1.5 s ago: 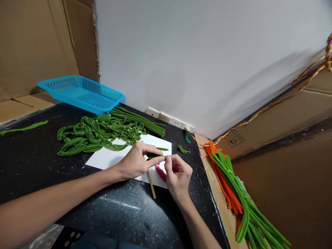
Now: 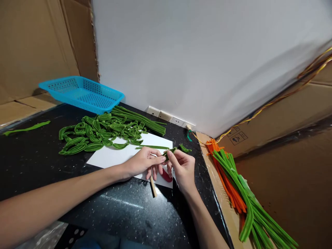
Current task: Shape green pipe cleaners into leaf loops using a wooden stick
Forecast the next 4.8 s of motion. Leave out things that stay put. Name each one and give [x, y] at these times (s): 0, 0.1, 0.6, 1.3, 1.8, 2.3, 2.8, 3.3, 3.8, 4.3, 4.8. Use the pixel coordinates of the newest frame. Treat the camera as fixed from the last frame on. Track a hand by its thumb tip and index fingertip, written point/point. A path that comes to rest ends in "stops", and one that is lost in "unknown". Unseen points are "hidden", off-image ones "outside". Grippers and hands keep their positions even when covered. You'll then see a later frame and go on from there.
green pipe cleaner leaf: [169, 154] [167, 153] [163, 153] [165, 156] [167, 155] [165, 152] [164, 152] [164, 152] [166, 152] [175, 155] [158, 150]
left hand: [171, 159]/[163, 166] [171, 158]/[161, 165] [168, 162]/[156, 164] [170, 164]/[158, 167] [169, 157]/[159, 166] [168, 155]/[157, 163] [167, 158]/[155, 165] [168, 155]/[157, 163] [168, 157]/[156, 160] [166, 154]/[160, 160] [162, 148]/[162, 146]
right hand: [167, 151]/[168, 164] [166, 152]/[166, 163] [161, 154]/[160, 159] [165, 155]/[161, 158] [169, 148]/[164, 153] [169, 150]/[163, 148] [161, 153]/[163, 159] [167, 151]/[168, 150] [164, 152]/[164, 152] [178, 146]/[173, 150] [164, 152]/[163, 145]

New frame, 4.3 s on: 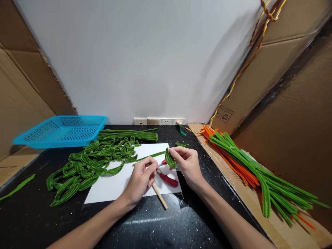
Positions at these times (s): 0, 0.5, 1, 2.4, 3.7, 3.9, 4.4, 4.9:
green pipe cleaner leaf: [170, 159] [153, 160] [154, 157] [167, 165] [166, 164] [164, 158] [152, 154] [163, 158]
left hand: [161, 161]/[158, 170] [155, 157]/[156, 154] [152, 157]/[159, 150] [171, 174]/[169, 185] [165, 171]/[169, 177] [166, 167]/[165, 166] [162, 162]/[159, 161] [164, 164]/[162, 161]
right hand: [169, 149]/[167, 155] [158, 160]/[156, 153] [163, 162]/[154, 152] [169, 159]/[163, 157] [165, 156]/[165, 158] [167, 149]/[163, 145] [169, 147]/[164, 147] [165, 152]/[160, 157]

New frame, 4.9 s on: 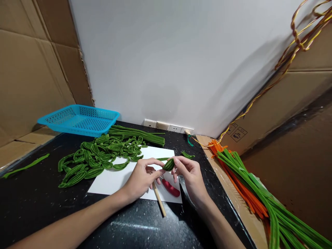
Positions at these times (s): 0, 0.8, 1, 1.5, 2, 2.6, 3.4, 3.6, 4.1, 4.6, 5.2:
short green pipe cleaner piece: [196, 190] [196, 190] [196, 190] [196, 190] [196, 190] [190, 175] [166, 171] [160, 165] [161, 167] [165, 164] [166, 169]
left hand: [170, 171]/[167, 168] [165, 171]/[167, 170] [167, 171]/[168, 169] [155, 149]/[154, 155] [124, 132]/[122, 138] [130, 142]/[127, 150] [169, 168]/[165, 174] [166, 160]/[161, 164] [165, 164]/[161, 162] [166, 167]/[166, 164] [166, 169]/[170, 165]
right hand: [173, 159]/[167, 163] [173, 161]/[172, 173] [175, 161]/[174, 171] [199, 154]/[194, 158] [200, 154]/[198, 161] [193, 177]/[193, 179] [166, 167]/[165, 166] [165, 173]/[161, 167] [165, 174]/[157, 169] [166, 166]/[167, 165] [165, 171]/[168, 172]

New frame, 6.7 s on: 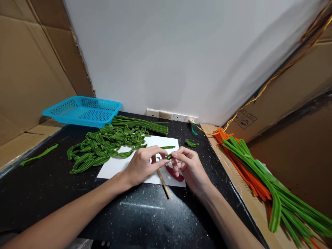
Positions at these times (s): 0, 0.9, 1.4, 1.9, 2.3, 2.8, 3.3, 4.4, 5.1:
left hand: [167, 161]/[168, 157] [171, 154]/[167, 160] [171, 155]/[164, 163] [170, 158]/[169, 159] [164, 158]/[166, 163] [161, 159]/[166, 163] [159, 159]/[167, 163] [168, 152]/[165, 160] [173, 158]/[173, 159]
right hand: [172, 153]/[176, 160] [170, 156]/[170, 151] [171, 156]/[172, 154] [171, 155]/[172, 154] [169, 157]/[171, 156] [169, 157]/[169, 157] [169, 158]/[170, 159] [175, 158]/[167, 157] [172, 155]/[168, 153]

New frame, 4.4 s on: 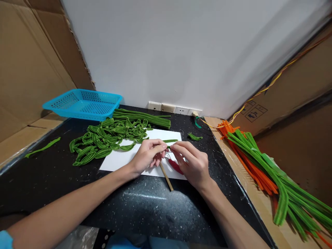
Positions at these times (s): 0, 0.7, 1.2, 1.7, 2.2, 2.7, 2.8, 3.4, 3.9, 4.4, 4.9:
short green pipe cleaner piece: [169, 147] [170, 145] [169, 144] [168, 146] [170, 147] [168, 147] [169, 147] [168, 148] [168, 149] [169, 150] [171, 154]
left hand: [170, 144]/[167, 153] [175, 151]/[175, 152] [174, 148]/[173, 150] [170, 145]/[169, 146] [173, 146]/[170, 146] [170, 142]/[168, 147] [171, 145]/[168, 146] [171, 147]/[168, 152] [173, 148]/[167, 151] [171, 150]/[169, 152] [170, 154]/[172, 155]
right hand: [177, 150]/[169, 150] [174, 147]/[170, 146] [173, 148]/[168, 142] [172, 148]/[170, 145] [174, 149]/[172, 149] [174, 147]/[171, 148] [174, 148]/[171, 149] [173, 151]/[167, 148] [173, 150]/[168, 150] [169, 150]/[169, 153] [169, 152]/[172, 160]

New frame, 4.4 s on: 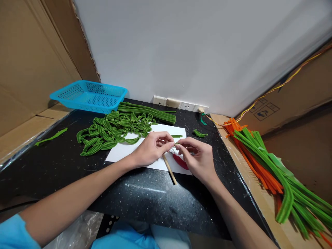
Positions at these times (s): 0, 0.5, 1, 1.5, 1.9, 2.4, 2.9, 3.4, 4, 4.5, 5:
short green pipe cleaner piece: [175, 145] [178, 149] [176, 144] [175, 149] [175, 147] [179, 151] [178, 147] [180, 153] [176, 147] stops
left hand: [177, 145]/[175, 147] [177, 149]/[178, 150] [180, 144]/[175, 147] [170, 149]/[177, 152] [177, 147]/[174, 149] [173, 153]/[177, 155] [179, 147]/[176, 151] [175, 156]/[177, 160] [179, 146]/[176, 150] [173, 147]/[177, 150] [178, 147]/[176, 154]
right hand: [176, 145]/[175, 148] [176, 147]/[178, 154] [180, 148]/[175, 146] [174, 147]/[176, 155] [178, 151]/[174, 149] [173, 144]/[180, 154] [181, 151]/[177, 151] [178, 150]/[186, 155] [177, 147]/[176, 153] [176, 143]/[182, 154] [178, 145]/[180, 152]

